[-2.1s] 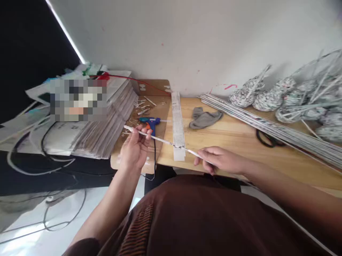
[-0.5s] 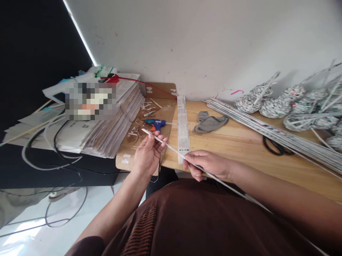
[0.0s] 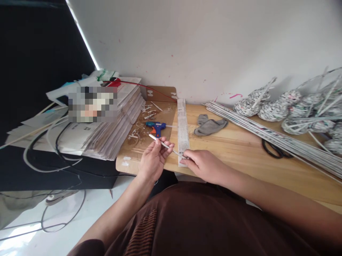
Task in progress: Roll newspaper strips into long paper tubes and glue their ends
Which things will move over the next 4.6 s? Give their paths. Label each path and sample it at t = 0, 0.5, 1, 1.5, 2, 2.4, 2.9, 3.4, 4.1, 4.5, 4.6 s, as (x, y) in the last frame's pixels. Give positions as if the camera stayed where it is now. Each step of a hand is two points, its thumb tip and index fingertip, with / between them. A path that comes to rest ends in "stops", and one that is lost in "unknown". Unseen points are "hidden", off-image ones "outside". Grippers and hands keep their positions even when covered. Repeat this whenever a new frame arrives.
long rolled newspaper tube: (185, 157) (190, 165) (184, 161) (177, 158) (184, 170) (187, 169) (189, 169) (181, 162) (181, 156) stops
right hand: (181, 160)/(187, 164) (184, 157)/(188, 170) (177, 156)/(181, 166) (173, 155)/(180, 164) (172, 157)/(176, 170) (173, 155)/(179, 169) (171, 153)/(174, 164) (173, 155)/(177, 166) (175, 158)/(180, 162) (175, 155)/(180, 159) (174, 155)/(179, 160)

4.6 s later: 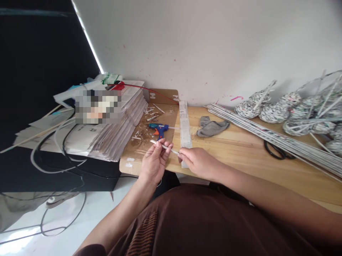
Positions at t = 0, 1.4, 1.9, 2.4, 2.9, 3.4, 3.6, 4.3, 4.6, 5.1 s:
long rolled newspaper tube: (183, 156) (183, 160) (194, 169) (193, 167) (185, 161) (189, 167) (191, 169) (187, 169) stops
right hand: (178, 156)/(183, 161) (174, 155)/(178, 164) (173, 151)/(176, 163) (172, 150)/(175, 162) (170, 156)/(175, 161) (171, 154)/(176, 164) (171, 154)/(175, 164) (171, 156)/(174, 166) (169, 152)/(172, 152) (159, 144)/(162, 147)

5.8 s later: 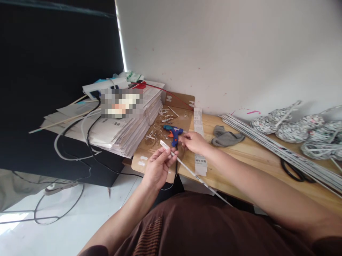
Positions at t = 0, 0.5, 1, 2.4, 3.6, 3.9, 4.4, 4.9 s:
long rolled newspaper tube: (197, 176) (189, 175) (187, 173) (196, 172) stops
blue hot glue gun: (175, 132) (175, 131) (187, 125) (199, 146) stops
left hand: (170, 150)/(168, 149) (163, 151)/(162, 150) (164, 146)/(163, 146) (175, 145)/(171, 139) stops
right hand: (178, 137)/(180, 144) (173, 135)/(175, 141) (184, 137)/(181, 136) (196, 158)/(196, 160) (195, 160)/(192, 157) (196, 160)/(195, 158) stops

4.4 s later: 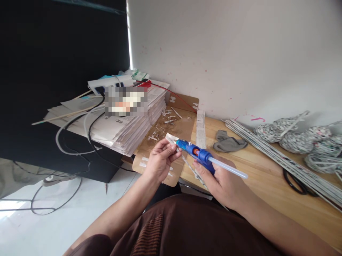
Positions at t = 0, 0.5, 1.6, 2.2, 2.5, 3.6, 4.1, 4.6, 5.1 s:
long rolled newspaper tube: (197, 175) (196, 175) (195, 175) (192, 175) (192, 176) (192, 178) (203, 179) (212, 177) (214, 177)
blue hot glue gun: (198, 154) (200, 152) (195, 155) (196, 153) (196, 153) (176, 130) (178, 132) stops
left hand: (175, 146)/(171, 142) (176, 146)/(172, 142) (175, 147)/(170, 142) (171, 147)/(167, 142) (171, 147)/(166, 142) (168, 147)/(164, 146) (174, 146)/(170, 144) (180, 144)/(183, 147) (187, 148)/(185, 149)

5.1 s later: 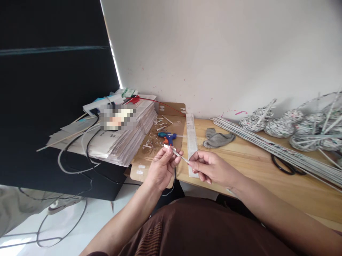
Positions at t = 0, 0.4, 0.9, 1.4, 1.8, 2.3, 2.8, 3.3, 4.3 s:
long rolled newspaper tube: (199, 170) (200, 170) (199, 165) (200, 169) (201, 173) (205, 176) (205, 173) (208, 177) (207, 170)
left hand: (172, 148)/(172, 149) (175, 148)/(176, 149) (175, 147)/(175, 149) (174, 147)/(178, 145) (179, 150)/(180, 150) (179, 148)/(181, 149) (185, 149)/(189, 150) (183, 147)/(185, 149) (181, 165)/(192, 158)
right hand: (189, 163)/(192, 165) (191, 161)/(194, 168) (193, 162)/(195, 169) (191, 161)/(192, 172) (193, 162)/(193, 172) (194, 162)/(194, 175) (195, 161)/(197, 173) (197, 161)/(197, 173) (202, 163)/(202, 174)

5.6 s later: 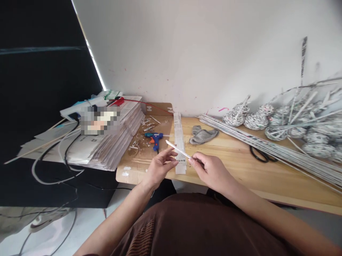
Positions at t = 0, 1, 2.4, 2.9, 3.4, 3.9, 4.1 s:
long rolled newspaper tube: (192, 159) (188, 178) (187, 181) (187, 182) (192, 186) (190, 182) (197, 192)
left hand: (178, 159)/(178, 151) (172, 163)/(177, 167) (177, 170)/(180, 171) (182, 175)/(182, 176) (176, 170)/(179, 169) (172, 167)/(175, 166) (171, 167)/(175, 167)
right hand: (190, 160)/(195, 168) (188, 176)/(190, 188) (185, 181)/(186, 191) (187, 182)/(187, 191) (189, 180)/(190, 195) (189, 186)/(193, 190) (191, 182)/(193, 196)

